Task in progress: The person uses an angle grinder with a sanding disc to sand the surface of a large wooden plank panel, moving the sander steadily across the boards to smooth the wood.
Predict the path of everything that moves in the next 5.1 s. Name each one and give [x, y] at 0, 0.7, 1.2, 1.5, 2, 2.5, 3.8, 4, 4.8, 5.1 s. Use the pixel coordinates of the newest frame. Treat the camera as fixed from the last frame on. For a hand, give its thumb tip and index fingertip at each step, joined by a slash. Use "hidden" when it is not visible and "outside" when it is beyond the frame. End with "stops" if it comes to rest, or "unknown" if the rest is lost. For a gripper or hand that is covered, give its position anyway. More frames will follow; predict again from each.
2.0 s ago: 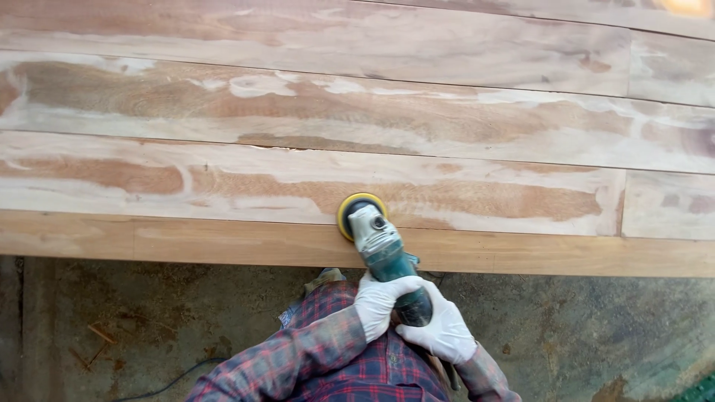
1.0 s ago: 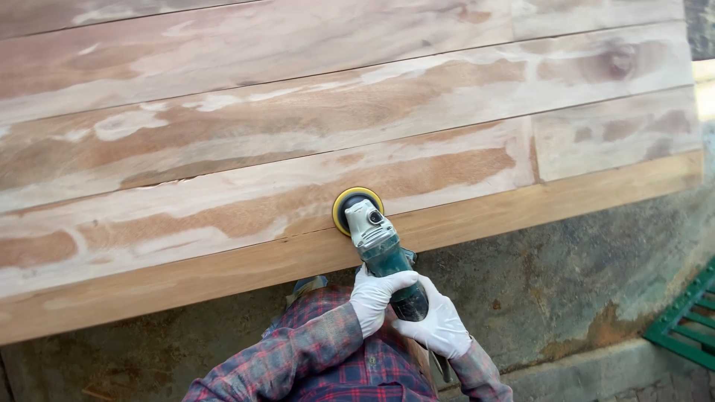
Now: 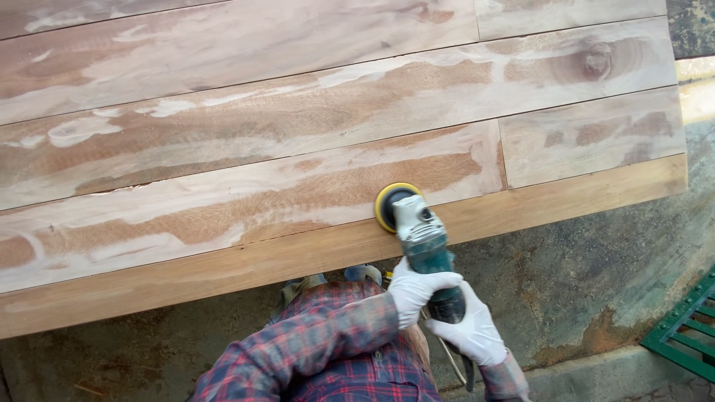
teal angle grinder with yellow sanding disc: [426, 246] [439, 241] [404, 250] [412, 248] [361, 261] [321, 268] [535, 236] [533, 237] [427, 257] [369, 261]
left hand: [456, 278]/[443, 255] [472, 270]/[458, 250] [436, 281]/[423, 260] [443, 280]/[429, 258] [387, 289]/[377, 268] [350, 293]/[345, 271] [568, 267]/[542, 246] [567, 267]/[544, 247] [456, 285]/[442, 264] [399, 284]/[392, 264]
right hand: [428, 322]/[442, 289] [442, 312]/[455, 278] [416, 327]/[427, 285] [419, 323]/[431, 290] [373, 337]/[386, 291] [339, 340]/[353, 292] [517, 301]/[528, 278] [517, 301]/[529, 278] [429, 329]/[441, 292] [384, 331]/[392, 288]

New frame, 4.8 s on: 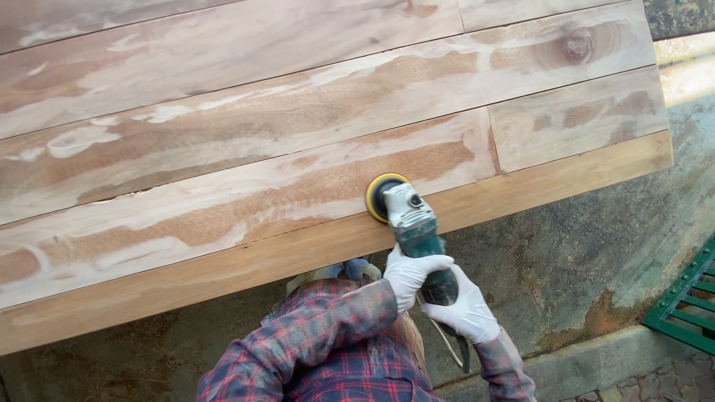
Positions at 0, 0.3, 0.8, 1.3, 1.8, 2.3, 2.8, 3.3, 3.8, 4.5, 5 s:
teal angle grinder with yellow sanding disc: [417, 236] [358, 242] [412, 235] [539, 205] [556, 197] [561, 201] [611, 192] [566, 208] [533, 201] [556, 200] [544, 211]
left hand: [447, 260]/[432, 241] [389, 263]/[382, 244] [439, 262]/[429, 243] [568, 232]/[548, 215] [588, 223]/[566, 207] [595, 225]/[575, 210] [645, 213]/[621, 200] [602, 231]/[580, 216] [562, 230]/[549, 217] [566, 223]/[557, 215] [559, 238]/[549, 230]
right hand: [423, 307]/[433, 270] [376, 310]/[383, 268] [422, 303]/[432, 265] [529, 268]/[539, 238] [547, 262]/[553, 233] [554, 262]/[560, 238] [589, 248]/[595, 227] [553, 271]/[559, 245] [535, 266]/[540, 241] [544, 258]/[549, 238] [542, 278]/[546, 250]

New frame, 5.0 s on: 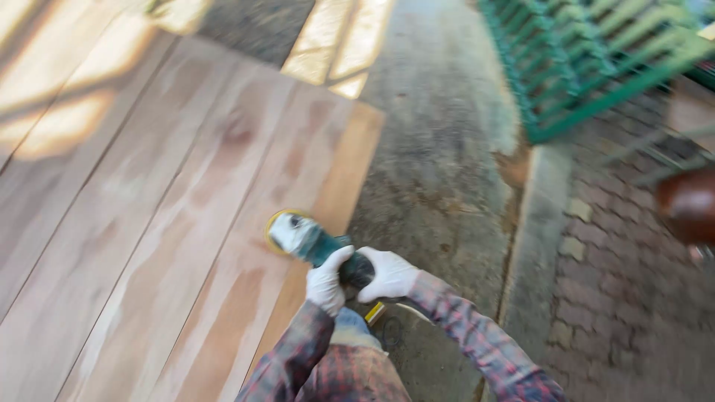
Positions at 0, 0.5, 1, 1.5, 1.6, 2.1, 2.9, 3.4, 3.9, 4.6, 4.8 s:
teal angle grinder with yellow sanding disc: [316, 246] [314, 306] [285, 390] outside outside [320, 335] [300, 386] [345, 305] [296, 397] outside outside
left hand: [346, 250]/[342, 244] [339, 315]/[325, 302] outside/[296, 382] outside outside [345, 351]/[329, 335] [328, 392]/[318, 373] [368, 323]/[352, 306] outside/[303, 396] outside outside
right hand: [361, 299]/[353, 262] [366, 359]/[353, 317] outside/[328, 386] outside outside [376, 387]/[362, 340] outside/[337, 383] [396, 356]/[385, 315] outside/[339, 392] outside outside

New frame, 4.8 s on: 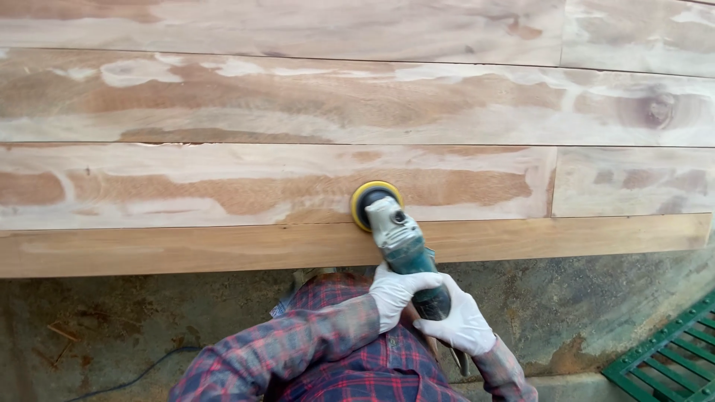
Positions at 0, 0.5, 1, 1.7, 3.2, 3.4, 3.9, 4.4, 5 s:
teal angle grinder with yellow sanding disc: [403, 248] [538, 268] [471, 264] [457, 258] [459, 251] [502, 254] [587, 245] [632, 262] [587, 263]
left hand: [436, 279]/[427, 257] [569, 303]/[547, 278] [503, 294]/[489, 272] [487, 289]/[476, 267] [484, 276]/[476, 254] [529, 285]/[521, 268] [618, 280]/[597, 258] [664, 294]/[640, 272] [620, 299]/[597, 276]
right hand: [417, 322]/[427, 281] [513, 334]/[524, 308] [466, 332]/[476, 299] [460, 328]/[468, 291] [479, 316]/[479, 275] [509, 320]/[511, 284] [561, 306]/[573, 280] [596, 312]/[608, 292] [556, 322]/[566, 294]

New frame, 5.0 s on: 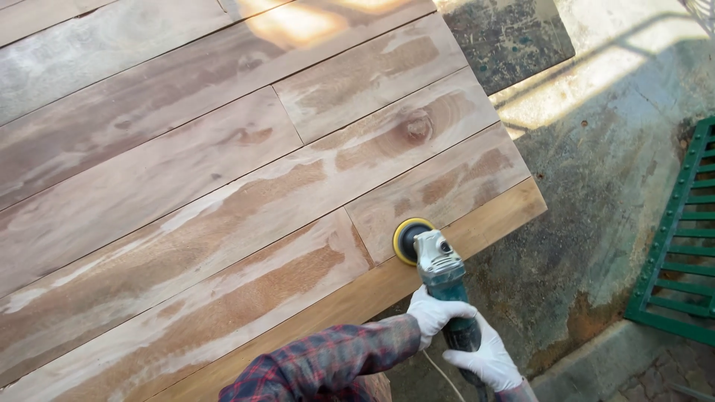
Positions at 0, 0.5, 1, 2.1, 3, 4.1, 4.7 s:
teal angle grinder with yellow sanding disc: [444, 279] [411, 269] [412, 214] [487, 149] [427, 123] [351, 148] [291, 166]
left hand: [472, 310]/[455, 289] [438, 296]/[427, 278] [443, 237]/[431, 224] [516, 169]/[501, 160] [455, 139]/[440, 138] [378, 161]/[369, 155] [319, 177]/[317, 170]
right hand: [446, 355]/[452, 313] [421, 341]/[429, 301] [432, 285]/[436, 244] [491, 220]/[493, 193] [442, 192]/[442, 172] [374, 216]/[375, 190] [322, 233]/[324, 202]

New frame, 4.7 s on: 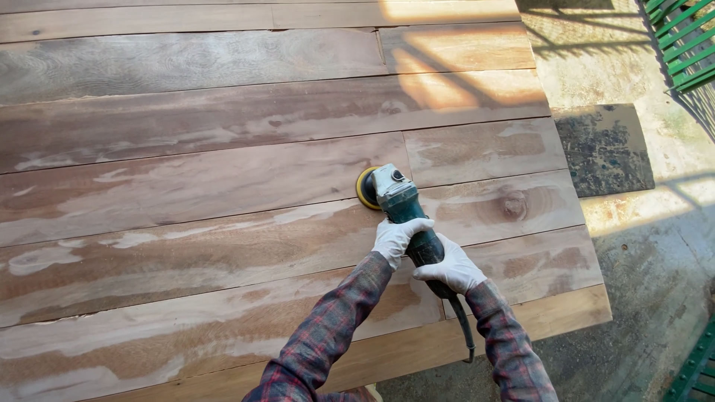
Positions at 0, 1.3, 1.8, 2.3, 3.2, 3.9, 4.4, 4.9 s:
teal angle grinder with yellow sanding disc: [401, 205] [497, 194] [424, 200] [401, 203] [444, 195] [485, 191] [540, 192] [502, 196]
left hand: [428, 223]/[419, 216] [523, 215]/[502, 214] [451, 218]/[439, 213] [429, 219]/[418, 214] [472, 214]/[458, 208] [512, 211]/[497, 206] [567, 217]/[544, 219] [530, 220]/[513, 219]
right hand: [416, 273]/[418, 246] [493, 257]/[495, 239] [433, 268]/[434, 244] [419, 272]/[420, 244] [452, 264]/[452, 239] [483, 255]/[484, 233] [530, 254]/[531, 241] [498, 262]/[499, 244]

